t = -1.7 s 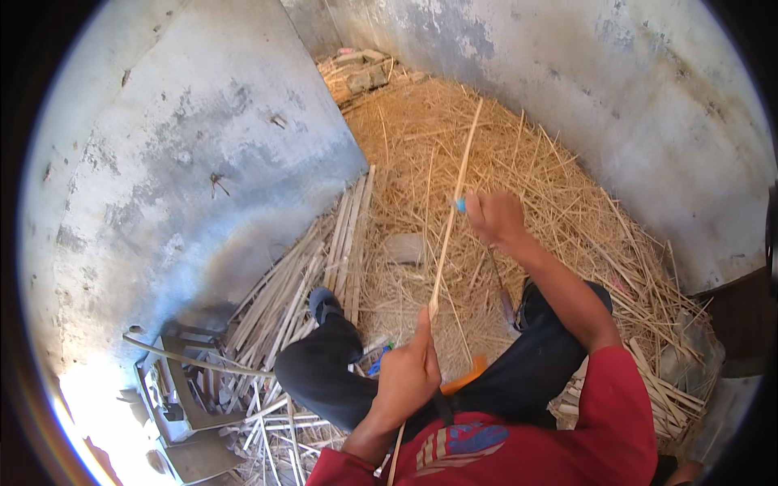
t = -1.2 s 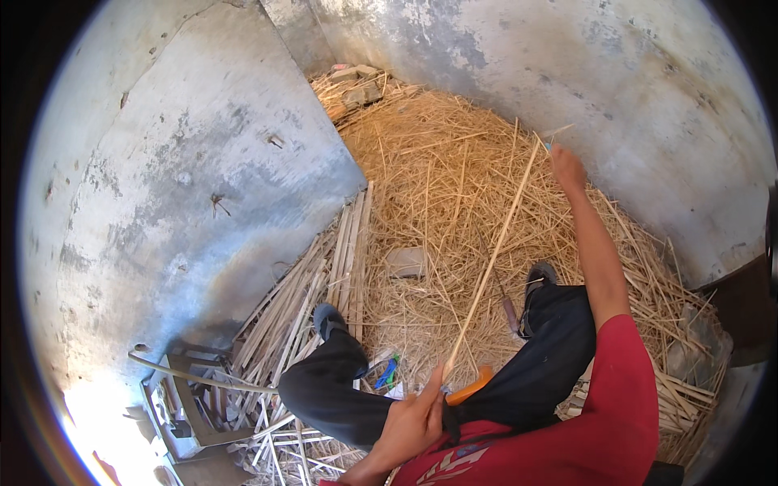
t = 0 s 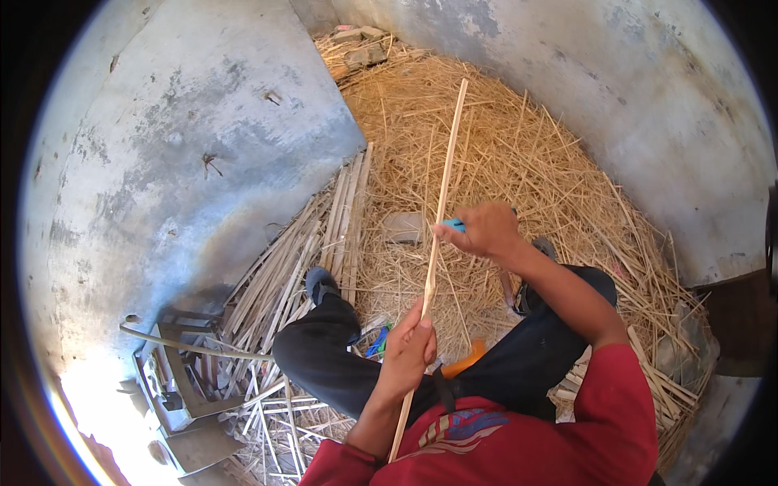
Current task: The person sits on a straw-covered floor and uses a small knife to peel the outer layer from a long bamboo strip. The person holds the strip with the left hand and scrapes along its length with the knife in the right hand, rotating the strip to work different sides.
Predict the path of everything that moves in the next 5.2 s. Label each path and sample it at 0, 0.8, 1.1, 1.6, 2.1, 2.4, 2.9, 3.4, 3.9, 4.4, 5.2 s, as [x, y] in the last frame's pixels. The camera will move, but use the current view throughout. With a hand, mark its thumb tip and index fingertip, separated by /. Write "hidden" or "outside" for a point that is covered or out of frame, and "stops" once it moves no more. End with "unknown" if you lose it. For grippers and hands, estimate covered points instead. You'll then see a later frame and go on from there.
long bamboo strip: [433, 265] [441, 266] [455, 284] [476, 299] [437, 247] [430, 249] [437, 256] [450, 254] [444, 248] [480, 286] [432, 247]
blue utility knife: [457, 225] [460, 202] [482, 168] [570, 140] [460, 266] [446, 255] [457, 210] [470, 185] [461, 202] [525, 131] [483, 222]
left hand: [429, 321]/[429, 295] [432, 331]/[435, 305] [444, 346]/[446, 319] [445, 378]/[456, 350] [427, 316]/[432, 289] [426, 310]/[434, 285] [432, 311]/[441, 290] [438, 313]/[453, 291] [438, 314]/[450, 290] [459, 352]/[470, 331] [423, 315]/[436, 295]
right hand: [435, 234]/[467, 229] [466, 196]/[480, 212] [487, 162]/[498, 173] [577, 132]/[581, 149] [453, 260]/[474, 266] [450, 237]/[467, 248] [459, 204]/[478, 215] [473, 182]/[483, 199] [471, 181]/[483, 199] [530, 129]/[537, 153] [483, 212]/[491, 227]

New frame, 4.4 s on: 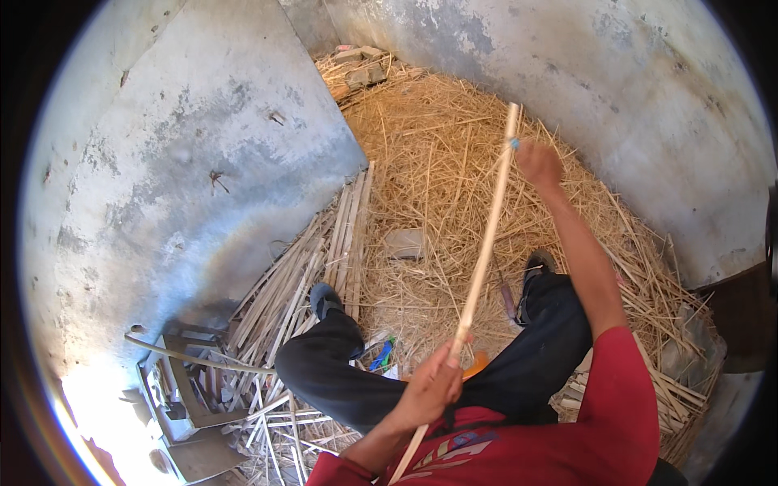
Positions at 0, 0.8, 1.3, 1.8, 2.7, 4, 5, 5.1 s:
long bamboo strip: [474, 294] [427, 258] [429, 257] [436, 249] [441, 262] [431, 267] [441, 278] [452, 283]
blue utility knife: [515, 145] [476, 233] [441, 265] [455, 261] [454, 230] [444, 283] [455, 249] [468, 202]
left hand: [455, 358]/[467, 338] [419, 322]/[432, 304] [419, 320]/[439, 303] [422, 311]/[441, 314] [430, 318]/[443, 329] [419, 323]/[431, 327] [434, 331]/[445, 339] [443, 341]/[455, 351]
right hand: [520, 142]/[528, 165] [475, 224]/[484, 238] [443, 248]/[455, 256] [454, 244]/[464, 259] [459, 217]/[471, 232] [439, 272]/[453, 279] [457, 224]/[471, 237] [466, 194]/[486, 205]

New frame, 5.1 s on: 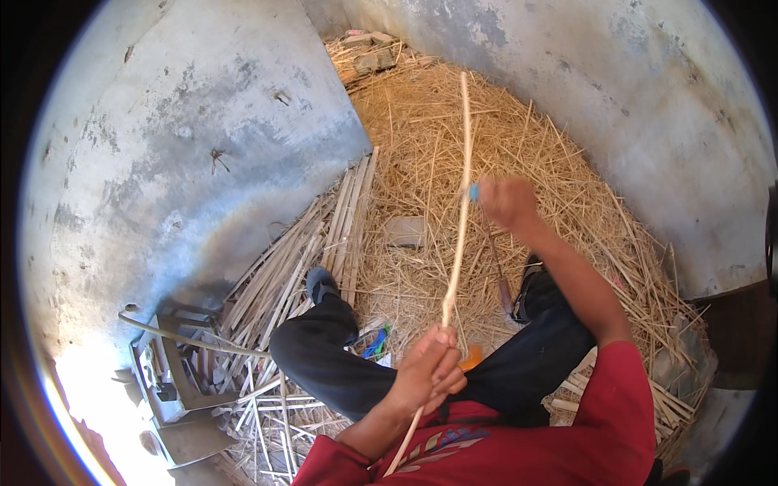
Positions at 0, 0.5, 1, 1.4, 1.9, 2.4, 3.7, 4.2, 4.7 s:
long bamboo strip: [456, 273] [505, 306] [436, 259] [445, 264] [442, 265] [497, 283] [435, 264] stops
blue utility knife: [475, 192] [596, 144] [458, 280] [466, 205] [461, 230] [547, 64] [451, 251] [447, 272] [451, 255]
left hand: [442, 333]/[454, 344] [467, 373]/[471, 383] [427, 319]/[438, 322] [437, 328]/[447, 334] [434, 335]/[441, 345] [468, 371]/[472, 381] [431, 327]/[439, 323] [427, 327]/[436, 327] [432, 331]/[437, 331]
right hand: [474, 183]/[494, 196] [602, 137]/[603, 156] [440, 289]/[473, 280] [463, 195]/[471, 212] [464, 206]/[469, 223] [547, 60]/[555, 70] [454, 240]/[468, 255] [448, 259]/[460, 270] [456, 238]/[468, 249]

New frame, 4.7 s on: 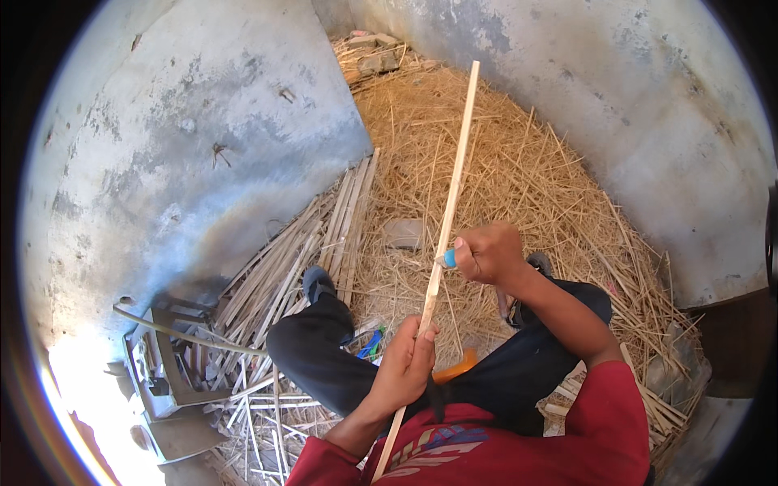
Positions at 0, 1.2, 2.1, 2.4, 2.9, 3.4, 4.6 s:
long bamboo strip: [436, 267] [490, 293] [441, 258] [435, 261] [435, 258] [447, 271] [428, 266]
blue utility knife: [452, 258] [557, 109] [455, 257] [455, 224] [454, 220] [473, 187] [445, 258]
left hand: [432, 332]/[436, 332] [461, 379]/[463, 378] [434, 317]/[441, 316] [434, 315]/[439, 314] [434, 314]/[436, 313] [443, 333]/[445, 331] [424, 324]/[432, 330]
right hand: [458, 240]/[468, 252] [563, 108]/[564, 122] [459, 240]/[468, 252] [464, 213]/[473, 225] [464, 204]/[472, 222] [483, 174]/[488, 191] [449, 246]/[462, 258]

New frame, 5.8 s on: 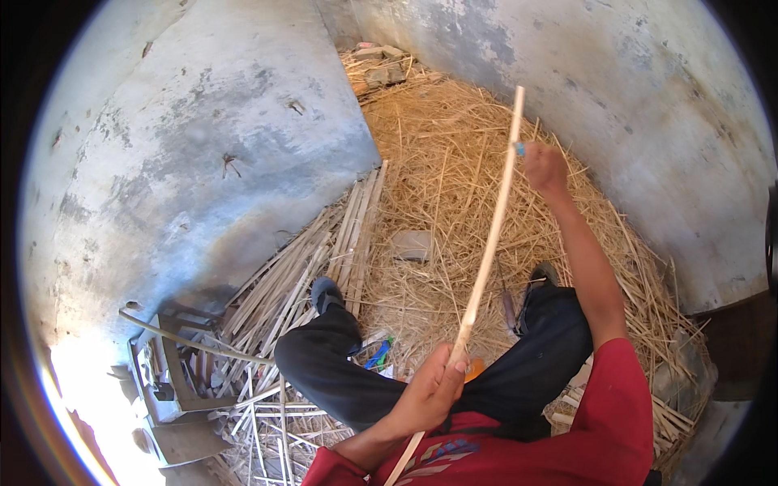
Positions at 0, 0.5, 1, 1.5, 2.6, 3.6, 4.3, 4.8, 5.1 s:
long bamboo strip: [479, 287] [496, 298] [399, 275] [412, 273] [452, 278] [461, 276] [497, 299] [435, 282] [441, 277]
blue utility knife: [521, 149] [557, 111] [565, 181] [532, 203] [473, 290] [487, 242] [547, 126] [518, 214] [468, 289]
left hand: [464, 361]/[465, 367] [466, 389]/[470, 392] [393, 349]/[403, 353] [403, 346]/[412, 350] [432, 346]/[445, 356] [440, 350]/[450, 361] [468, 380]/[468, 392] [425, 354]/[430, 328] [424, 348]/[422, 316]
right hand: [529, 145]/[530, 163] [566, 109]/[568, 123] [571, 148]/[548, 162] [532, 188]/[515, 202] [454, 311]/[488, 289] [474, 254]/[499, 242] [555, 117]/[556, 143] [522, 204]/[544, 220] [453, 300]/[483, 285]

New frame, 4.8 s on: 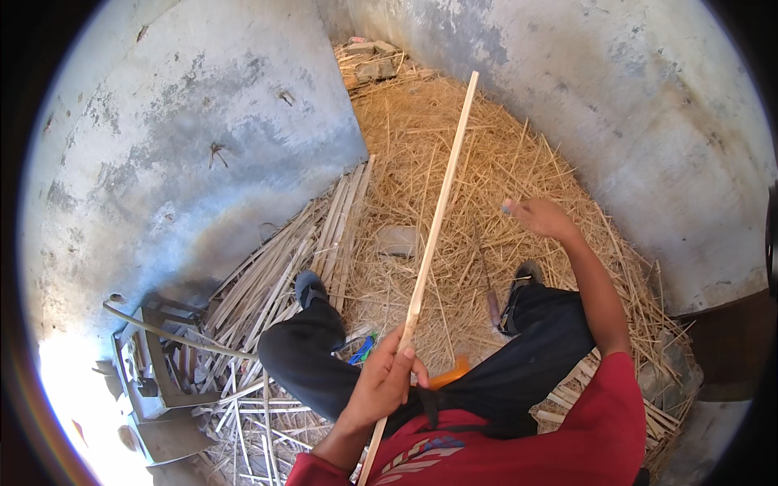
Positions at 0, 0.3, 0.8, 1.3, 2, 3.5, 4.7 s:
long bamboo strip: [423, 275] [429, 270] [441, 266] [443, 269] [428, 280] [452, 279] [432, 270]
blue utility knife: [507, 210] [456, 283] [456, 282] [459, 275] [455, 254] [551, 183] [454, 251]
left hand: [413, 348]/[417, 322] [412, 342]/[409, 310] [428, 343]/[422, 307] [427, 347]/[423, 310] [420, 347]/[413, 308] [429, 366]/[428, 336] [424, 345]/[414, 311]
right hand: [511, 200]/[532, 217] [441, 293]/[471, 280] [436, 302]/[474, 284] [446, 280]/[482, 269] [437, 271]/[471, 264] [558, 167]/[568, 197] [439, 257]/[473, 252]

